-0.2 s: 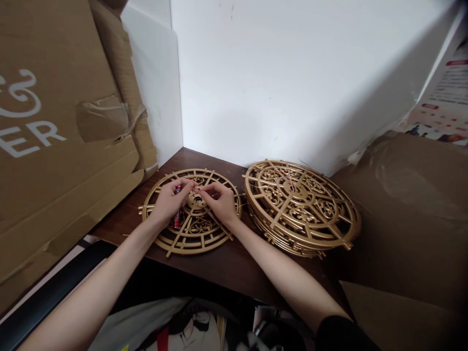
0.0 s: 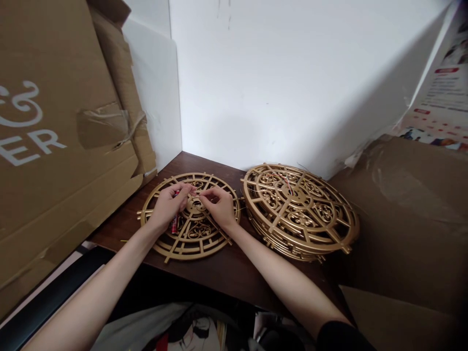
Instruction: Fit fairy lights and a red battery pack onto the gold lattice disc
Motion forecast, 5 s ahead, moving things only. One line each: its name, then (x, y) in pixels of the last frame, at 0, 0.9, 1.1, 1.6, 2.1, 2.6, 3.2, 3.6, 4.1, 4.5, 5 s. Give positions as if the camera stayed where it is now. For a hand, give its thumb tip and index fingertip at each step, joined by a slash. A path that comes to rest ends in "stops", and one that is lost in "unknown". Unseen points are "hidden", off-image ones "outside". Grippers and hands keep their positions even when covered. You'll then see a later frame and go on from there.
red battery pack: (175, 218) (180, 216) (176, 212) (183, 212) (190, 209) (193, 216) (193, 217) (193, 217) (193, 215) (183, 207) (185, 191)
thin fairy light wire: (197, 192) (203, 191) (203, 190) (205, 188) (203, 189) (202, 193) (202, 193) (202, 193) (204, 192) (204, 185) (192, 203)
left hand: (194, 186)/(196, 191) (203, 192)/(202, 187) (189, 193)/(186, 181) (195, 190)/(191, 183) (195, 193)/(192, 187) (203, 196)/(198, 193) (204, 198)/(199, 190) (205, 198)/(201, 192) (204, 197)/(200, 193) (187, 187)/(183, 186) (188, 174)/(184, 174)
right hand: (201, 196)/(199, 198) (204, 191)/(205, 195) (209, 187)/(210, 190) (208, 189)/(209, 188) (208, 188)/(208, 190) (203, 192)/(206, 195) (202, 194)/(205, 196) (203, 194)/(205, 197) (208, 189)/(207, 194) (211, 178)/(205, 187) (195, 202)/(189, 209)

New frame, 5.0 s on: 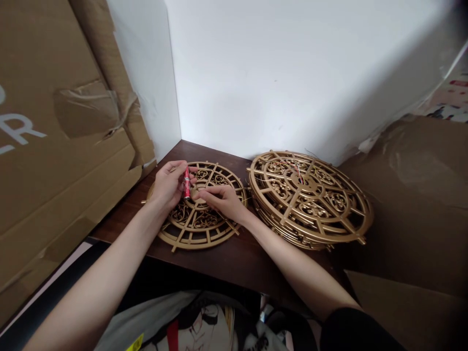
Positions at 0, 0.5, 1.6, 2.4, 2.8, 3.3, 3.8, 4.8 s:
red battery pack: (187, 182) (190, 186) (191, 188) (192, 196) (193, 196) (194, 195) (194, 197) (188, 194)
thin fairy light wire: (195, 195) (191, 203) (194, 203) (194, 212) (195, 211) (195, 211) (194, 212) (202, 188)
left hand: (189, 164)/(185, 164) (190, 168)/(187, 168) (189, 170)/(186, 171) (196, 174)/(190, 174) stops
right hand: (199, 194)/(192, 201) (191, 206)/(192, 215) (196, 206)/(197, 212) (198, 212)/(205, 218) (197, 213)/(206, 218) (198, 213)/(206, 218) (198, 213)/(205, 217) (205, 189)/(203, 199)

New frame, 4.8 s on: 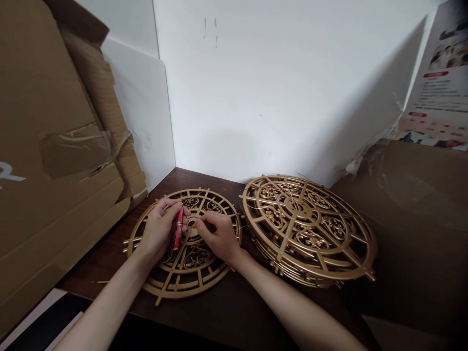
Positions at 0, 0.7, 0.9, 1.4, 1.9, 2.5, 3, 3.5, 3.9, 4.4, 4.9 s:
red battery pack: (178, 228) (174, 231) (173, 232) (172, 243) (187, 221) (186, 216) (186, 215) (186, 217) (185, 220) (176, 222) (167, 246)
thin fairy light wire: (195, 220) (198, 211) stops
left hand: (186, 204)/(181, 205) (187, 205)/(181, 205) (187, 205)/(181, 205) (195, 209)/(191, 204) (198, 211)/(195, 210) (196, 212)/(195, 213) (197, 213)/(196, 212) (199, 216)/(197, 212) (195, 219)/(197, 215) (187, 218)/(192, 213) (192, 225)/(196, 220)
right hand: (197, 221)/(195, 232) (208, 208)/(199, 211) (214, 204)/(205, 209) (212, 206)/(203, 212) (212, 205)/(204, 211) (208, 207)/(200, 213) (204, 208)/(196, 215) (203, 212)/(195, 218) (206, 210)/(198, 217) (214, 205)/(206, 210) (208, 207)/(201, 210)

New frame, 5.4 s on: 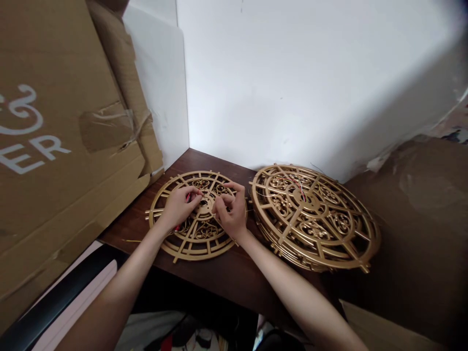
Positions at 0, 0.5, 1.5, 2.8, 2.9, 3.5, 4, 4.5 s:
red battery pack: (182, 215) (182, 212) (182, 212) (176, 227) (176, 226) (183, 224) hidden hidden
left hand: (203, 196)/(203, 197) (201, 195)/(201, 196) (201, 196)/(203, 196) (206, 201)/(212, 201) (206, 200)/(212, 201) (210, 198)/(209, 198) (206, 198)/(209, 200) (199, 195)/(195, 200)
right hand: (218, 198)/(223, 188) (210, 208)/(201, 214) (203, 207)/(203, 206) (212, 195)/(211, 197) (213, 195)/(213, 197) (217, 198)/(219, 200) stops

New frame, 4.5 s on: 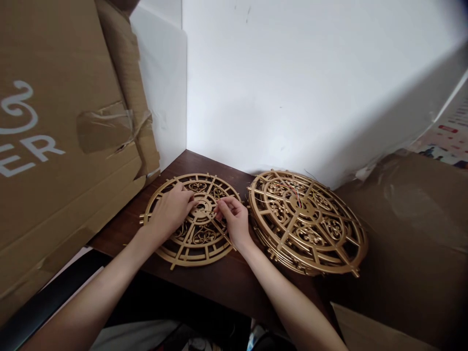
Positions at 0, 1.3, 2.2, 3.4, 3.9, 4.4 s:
left hand: (196, 200)/(192, 204) (213, 197)/(215, 196) (214, 196)/(214, 191) (215, 198)/(218, 196) stops

